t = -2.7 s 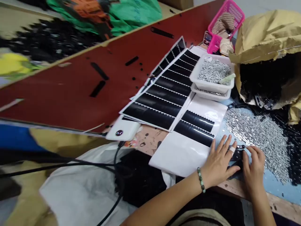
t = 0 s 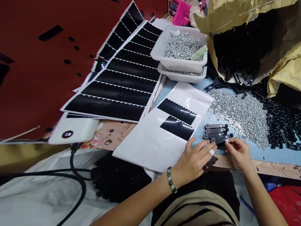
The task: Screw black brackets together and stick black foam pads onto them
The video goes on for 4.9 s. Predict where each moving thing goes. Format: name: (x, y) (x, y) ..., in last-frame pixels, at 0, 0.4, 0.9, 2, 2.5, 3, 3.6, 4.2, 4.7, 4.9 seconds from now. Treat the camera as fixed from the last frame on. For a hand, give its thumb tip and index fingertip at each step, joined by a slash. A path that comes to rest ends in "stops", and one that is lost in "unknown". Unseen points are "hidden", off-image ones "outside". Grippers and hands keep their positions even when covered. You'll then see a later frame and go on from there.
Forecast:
strip of black foam pads: (211, 161) (211, 163) hidden (212, 154) (208, 154) (203, 153) (202, 154) (191, 138) (189, 134) (188, 132)
left hand: (209, 158)/(217, 148) (209, 160)/(218, 149) (211, 156)/(220, 151) (211, 153)/(218, 142) (197, 147)/(207, 137) (204, 151)/(210, 139) (203, 152)/(211, 141) (195, 142)/(206, 129) (197, 141)/(205, 128) (204, 145)/(211, 136)
right hand: (225, 143)/(225, 143) (224, 143)/(223, 144) (217, 153)/(218, 144) (222, 137)/(227, 133) (219, 137)/(218, 136) (214, 135)/(214, 136) (215, 135)/(214, 136) (216, 139)/(214, 134) (221, 130)/(220, 131) (218, 129)/(217, 131)

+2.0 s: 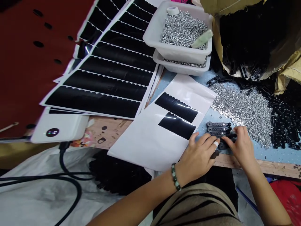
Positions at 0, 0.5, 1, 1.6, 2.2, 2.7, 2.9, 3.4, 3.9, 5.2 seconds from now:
strip of black foam pads: (215, 154) (210, 154) (205, 153) (204, 154) (193, 139) (191, 133) (190, 131) (192, 130) (187, 127) hidden
left hand: (214, 153)/(221, 142) (200, 148)/(210, 137) (206, 151)/(213, 139) (205, 152)/(213, 140) (197, 143)/(210, 129) (200, 142)/(208, 127) (207, 145)/(214, 135) (210, 146)/(215, 135) (210, 140)/(213, 129) (223, 150)/(222, 123)
right hand: (225, 137)/(230, 133) (222, 137)/(221, 136) (217, 134)/(216, 135) (217, 134)/(216, 135) (220, 140)/(219, 135) (226, 130)/(224, 131) (221, 128)/(220, 129) (220, 129)/(223, 125) (222, 125)/(221, 123) (230, 148)/(235, 133)

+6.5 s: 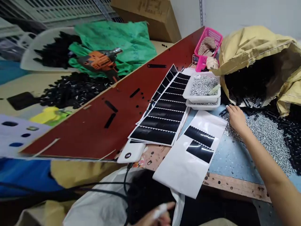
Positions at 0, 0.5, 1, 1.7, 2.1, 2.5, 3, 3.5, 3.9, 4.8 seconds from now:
black plastic bracket: (224, 112) (231, 129) (233, 139) (232, 138) (235, 147) (234, 131) (232, 140) (222, 152) (232, 161) (235, 163)
small black plastic link: hidden hidden (255, 113) (248, 127) (240, 144) (237, 129) (235, 136) (228, 145) (237, 162) (240, 164)
right hand: (232, 114)/(228, 108) (239, 122)/(236, 122) (255, 115)/(255, 112) (251, 121)/(247, 119) (239, 145)/(238, 145) (239, 138)/(238, 133) (245, 150)/(243, 145) (236, 156)/(233, 154) (241, 160)/(241, 158) (241, 167)/(238, 164)

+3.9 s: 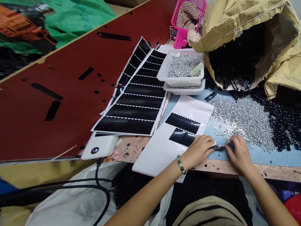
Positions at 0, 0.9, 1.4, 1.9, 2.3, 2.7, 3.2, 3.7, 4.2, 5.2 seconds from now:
black plastic bracket: (216, 148) (220, 150) (219, 147) (222, 146) stops
black plastic bracket: hidden hidden hidden hidden hidden (254, 120) (237, 118) (237, 113) (228, 111) (228, 139)
small black plastic link: (222, 148) (224, 150) (224, 149) (230, 151) stops
small black plastic link: hidden hidden hidden hidden hidden hidden (270, 109) (241, 112) (233, 110) (231, 143)
left hand: (214, 149)/(216, 147) (216, 148)/(221, 148) (217, 146)/(221, 146) (223, 137)/(227, 125) (231, 127)/(235, 117) (246, 126)/(245, 120) (232, 121)/(230, 121) (237, 117)/(234, 116) (230, 115)/(225, 118) (226, 140)/(228, 141)
right hand: (226, 146)/(226, 144) (226, 152)/(223, 150) (243, 141)/(244, 134) (271, 114)/(270, 112) (290, 125)/(296, 117) (247, 128)/(246, 121) (267, 110)/(265, 109) (238, 113)/(239, 112) (241, 118)/(240, 115) (230, 144)/(230, 139)

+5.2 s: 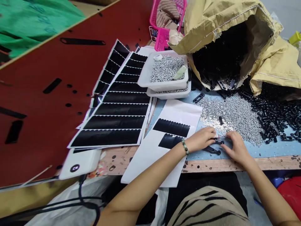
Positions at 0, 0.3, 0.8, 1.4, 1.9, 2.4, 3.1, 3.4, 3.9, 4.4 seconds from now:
black plastic bracket: (216, 140) (212, 140) (208, 145) stops
black plastic bracket: (198, 98) (198, 98) (204, 107) (213, 120) (208, 123) (215, 128) (216, 140) (216, 139) (216, 141) (214, 139)
small black plastic link: (221, 143) (219, 145) (215, 149) stops
small black plastic link: (221, 120) (221, 120) (217, 119) (224, 108) (224, 117) (223, 127) (222, 136) (221, 140) (220, 145) (220, 144)
left hand: (216, 140)/(218, 141) (211, 140)/(215, 143) (205, 96)/(206, 91) (217, 126)/(217, 123) (215, 124)/(216, 122) (216, 128)/(212, 131) (216, 139)/(219, 142) (216, 137)/(218, 138) (213, 139)/(217, 140) (212, 136)/(216, 131)
right hand: (221, 144)/(221, 139) (218, 147)/(214, 146) (219, 120)/(216, 118) (225, 111)/(224, 110) (223, 121)/(221, 121) (221, 132)/(220, 129) (222, 147)/(218, 144) (223, 146)/(219, 144) (225, 141)/(226, 134) (216, 129)/(222, 115)

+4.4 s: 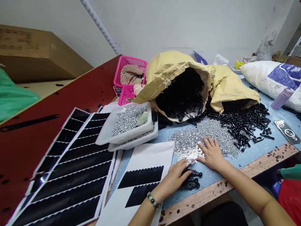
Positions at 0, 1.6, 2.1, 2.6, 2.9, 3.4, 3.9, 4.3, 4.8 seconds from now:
black plastic bracket: (192, 172) hidden (182, 182) stops
black plastic bracket: hidden hidden hidden (171, 129) (182, 115) (182, 150) (194, 164) (189, 161) (190, 159)
small black plastic link: (199, 175) hidden (193, 183) stops
small black plastic link: hidden hidden hidden hidden hidden hidden (232, 129) (224, 124) (198, 155)
right hand: (196, 160)/(199, 143) (178, 94)/(180, 87) (190, 107)/(188, 100) (192, 108)/(193, 101) (187, 117)/(186, 109) (196, 126)/(194, 121) (232, 129)/(232, 126) (224, 125)/(223, 123) (195, 159)/(194, 156)

